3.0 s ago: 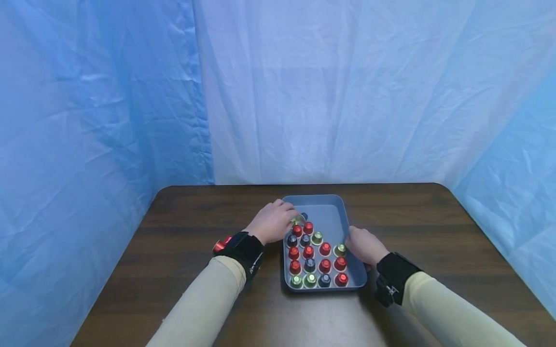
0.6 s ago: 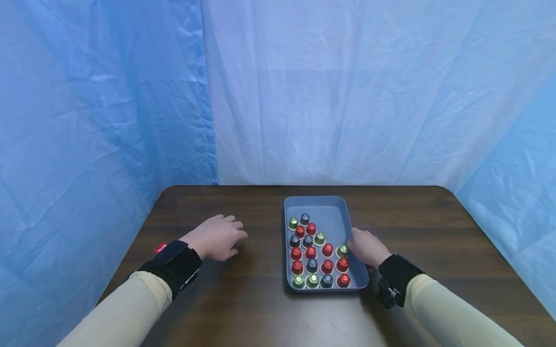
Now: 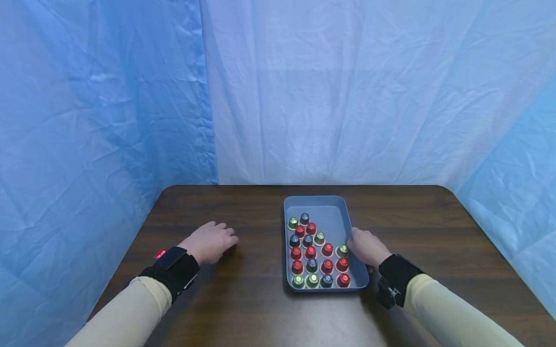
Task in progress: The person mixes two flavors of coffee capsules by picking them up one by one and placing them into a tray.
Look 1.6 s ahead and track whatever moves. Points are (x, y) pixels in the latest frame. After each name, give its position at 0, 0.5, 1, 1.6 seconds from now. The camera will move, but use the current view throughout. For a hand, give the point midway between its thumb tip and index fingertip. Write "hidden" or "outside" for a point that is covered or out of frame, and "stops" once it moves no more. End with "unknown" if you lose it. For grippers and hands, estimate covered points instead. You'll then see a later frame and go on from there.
left hand: (227, 249) (226, 247) (254, 232) unknown

